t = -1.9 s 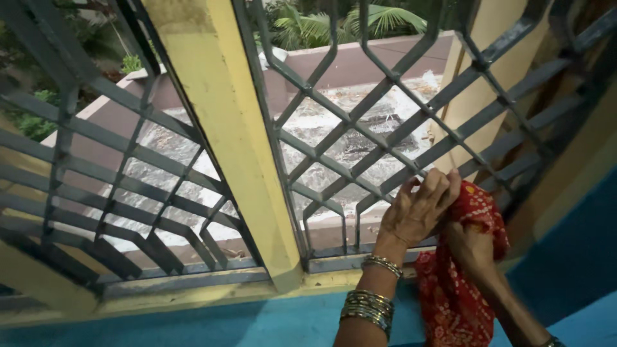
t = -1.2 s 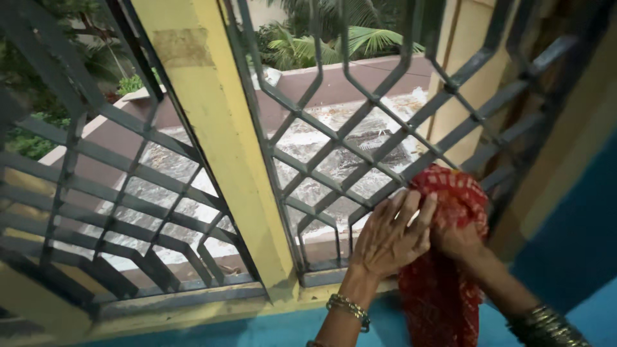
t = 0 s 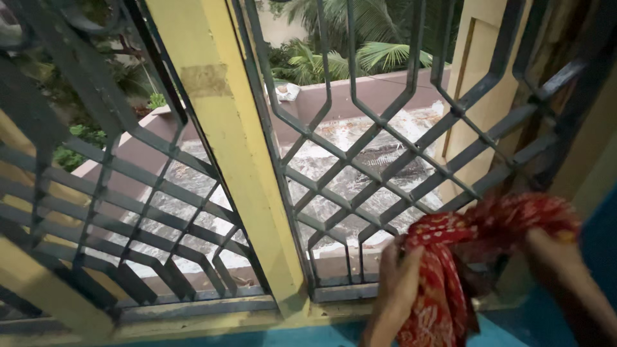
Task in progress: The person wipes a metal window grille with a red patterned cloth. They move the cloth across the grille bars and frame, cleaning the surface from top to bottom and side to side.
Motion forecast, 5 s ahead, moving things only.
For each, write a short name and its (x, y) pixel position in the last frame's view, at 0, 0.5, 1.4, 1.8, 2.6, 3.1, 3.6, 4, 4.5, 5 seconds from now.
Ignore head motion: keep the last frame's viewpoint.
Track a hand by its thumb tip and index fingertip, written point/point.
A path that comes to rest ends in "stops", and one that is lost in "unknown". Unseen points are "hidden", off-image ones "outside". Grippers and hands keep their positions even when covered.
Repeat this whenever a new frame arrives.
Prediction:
red patterned cloth: (451, 253) (432, 237) (411, 242) (419, 252) (408, 251) (403, 255) (409, 255) (412, 249) (424, 239) (414, 253)
left hand: (426, 242)/(426, 236) (496, 235)/(469, 197) (448, 232)/(449, 219) (460, 209)/(454, 189) (436, 226)/(436, 205) (444, 227)/(439, 205) (447, 215)/(439, 200) (460, 214)/(460, 199) (475, 224)/(451, 197) (465, 227)/(450, 202)
right hand: (493, 209)/(486, 203) (502, 267)/(491, 262) (493, 225)/(491, 198) (488, 215)/(486, 198) (484, 223)/(486, 198) (486, 223)/(484, 196) (484, 225)/(486, 198) (487, 224)/(487, 196) (479, 221)/(486, 196) (481, 226)/(484, 196)

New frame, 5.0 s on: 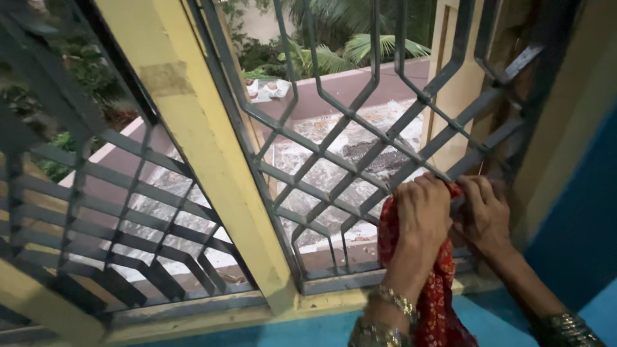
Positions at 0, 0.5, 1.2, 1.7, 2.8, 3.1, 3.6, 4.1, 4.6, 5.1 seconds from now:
red patterned cloth: (395, 239) (398, 233) (378, 247) (398, 201) (389, 228) (386, 264) (387, 270) (388, 270) (367, 283) (345, 264)
left hand: (443, 211)/(429, 188) (442, 202)/(426, 178) (426, 243)/(423, 208) (387, 201)/(389, 173) (381, 227)/(369, 206) (374, 206)/(376, 204) (374, 223)/(367, 198) (377, 207)/(368, 192) (371, 212)/(365, 196) (376, 221)/(366, 199)
right hand: (458, 209)/(460, 180) (457, 203)/(460, 182) (462, 209)/(460, 181) (459, 212)/(462, 185) (461, 213)/(462, 185) (461, 205)/(463, 179) (460, 215)/(461, 183) (452, 218)/(461, 183) (420, 221)/(410, 195) (380, 207)/(376, 191)

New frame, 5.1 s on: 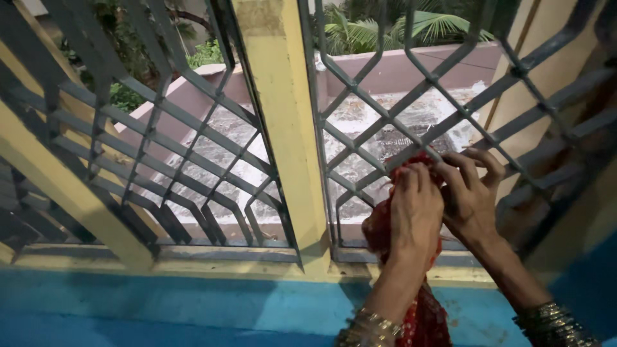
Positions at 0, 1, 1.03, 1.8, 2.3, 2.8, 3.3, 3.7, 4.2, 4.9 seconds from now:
red patterned cloth: (386, 236) (384, 230) (379, 228) (358, 201) (339, 229) (344, 229) (346, 234) (387, 247) (339, 233) (321, 235)
left hand: (426, 199)/(419, 175) (421, 212)/(426, 173) (419, 215)/(425, 177) (402, 213)/(372, 185) (394, 176)/(380, 174) (374, 181)/(372, 164) (384, 192)/(383, 179) (380, 172)/(377, 181) (371, 195)/(361, 171) (364, 189)/(358, 186)
right hand: (434, 184)/(435, 166) (446, 190)/(441, 178) (446, 191)/(441, 179) (434, 194)/(438, 182) (439, 194)/(440, 186) (436, 202)/(441, 187) (440, 191)/(438, 181) (442, 192)/(438, 180) (445, 200)/(437, 187) (443, 203)/(437, 192)

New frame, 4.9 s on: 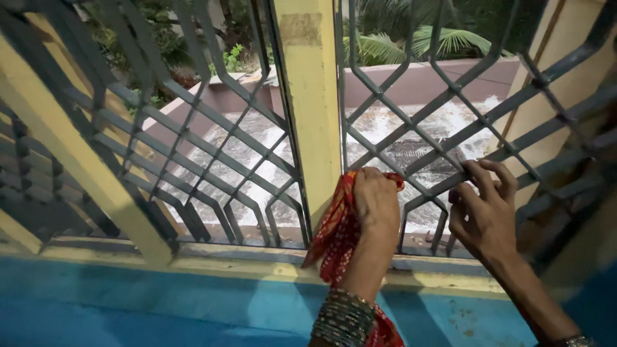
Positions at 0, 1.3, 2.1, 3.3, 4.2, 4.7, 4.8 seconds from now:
red patterned cloth: (339, 236) (424, 250) (390, 225) (321, 223) (349, 219) (381, 200) (381, 199)
left hand: (382, 192)/(376, 189) (414, 204)/(398, 178) (382, 150)/(377, 116) (384, 115)/(380, 60) (384, 111)/(386, 68) (329, 90)/(311, 47) (335, 89)/(315, 48)
right hand: (462, 207)/(457, 196) (437, 237)/(446, 195) (365, 169)/(384, 131) (342, 139)/(372, 104) (363, 172)/(371, 129) (385, 133)/(369, 111) (389, 131)/(371, 112)

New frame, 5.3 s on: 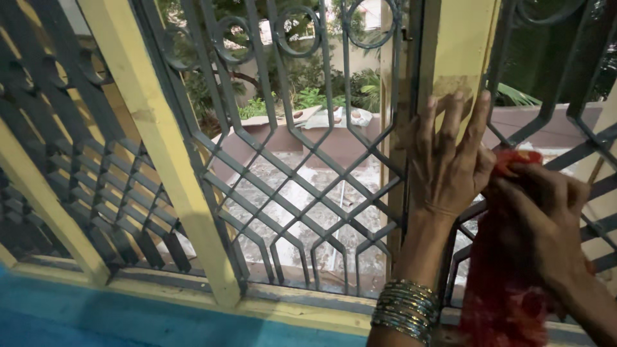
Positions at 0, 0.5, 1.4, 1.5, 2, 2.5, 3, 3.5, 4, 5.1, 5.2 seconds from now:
red patterned cloth: (503, 258) (500, 278) (511, 292) (523, 270) (515, 260) (515, 275) (560, 266) (544, 274) (544, 272) (568, 279) (567, 278)
left hand: (477, 139)/(486, 100) (491, 149)/(510, 113) (491, 162)/(513, 131) (486, 163)/(511, 130) (479, 158)/(519, 122) (474, 165)/(517, 130) (559, 173)/(546, 121) (522, 168)/(535, 144) (542, 164)/(523, 165) (539, 160)/(524, 163) (542, 159)/(526, 162)
right hand: (506, 218)/(499, 188) (491, 204)/(493, 180) (530, 243)/(522, 208) (559, 228)/(559, 192) (515, 174)/(525, 154) (533, 199)/(534, 175) (573, 170)/outside (550, 218)/(573, 183) (547, 210)/(558, 173) (563, 205)/(573, 181) (557, 196)/(559, 178)

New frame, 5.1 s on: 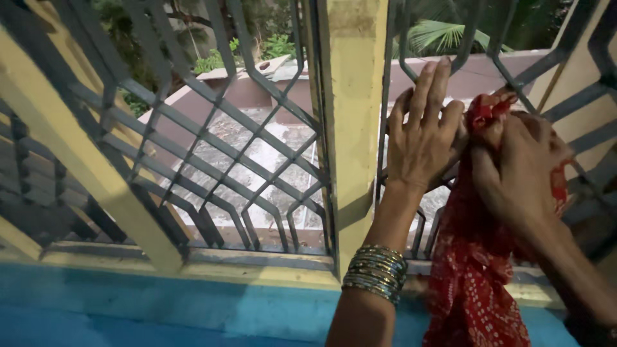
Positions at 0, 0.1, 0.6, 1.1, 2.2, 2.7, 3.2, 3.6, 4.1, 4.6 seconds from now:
red patterned cloth: (474, 231) (473, 230) (475, 246) (465, 207) (509, 227) (525, 211) (520, 221) (507, 219) (567, 155) (475, 171)
left hand: (457, 111)/(444, 114) (460, 109)/(446, 113) (458, 114)/(447, 109) (441, 124)/(444, 92) (511, 132)/(551, 91) (541, 110)/(559, 57) (505, 98)/(554, 70) (507, 104)/(557, 74) (501, 75)/(556, 26) (443, 76)/(455, 28)
right hand: (478, 158)/(490, 132) (473, 149)/(477, 130) (487, 191)/(486, 171) (443, 129)/(462, 96) (521, 145)/(539, 116) (560, 101)/(613, 64) (523, 135)/(537, 78) (530, 131)/(539, 98) outside (488, 96)/(529, 37)

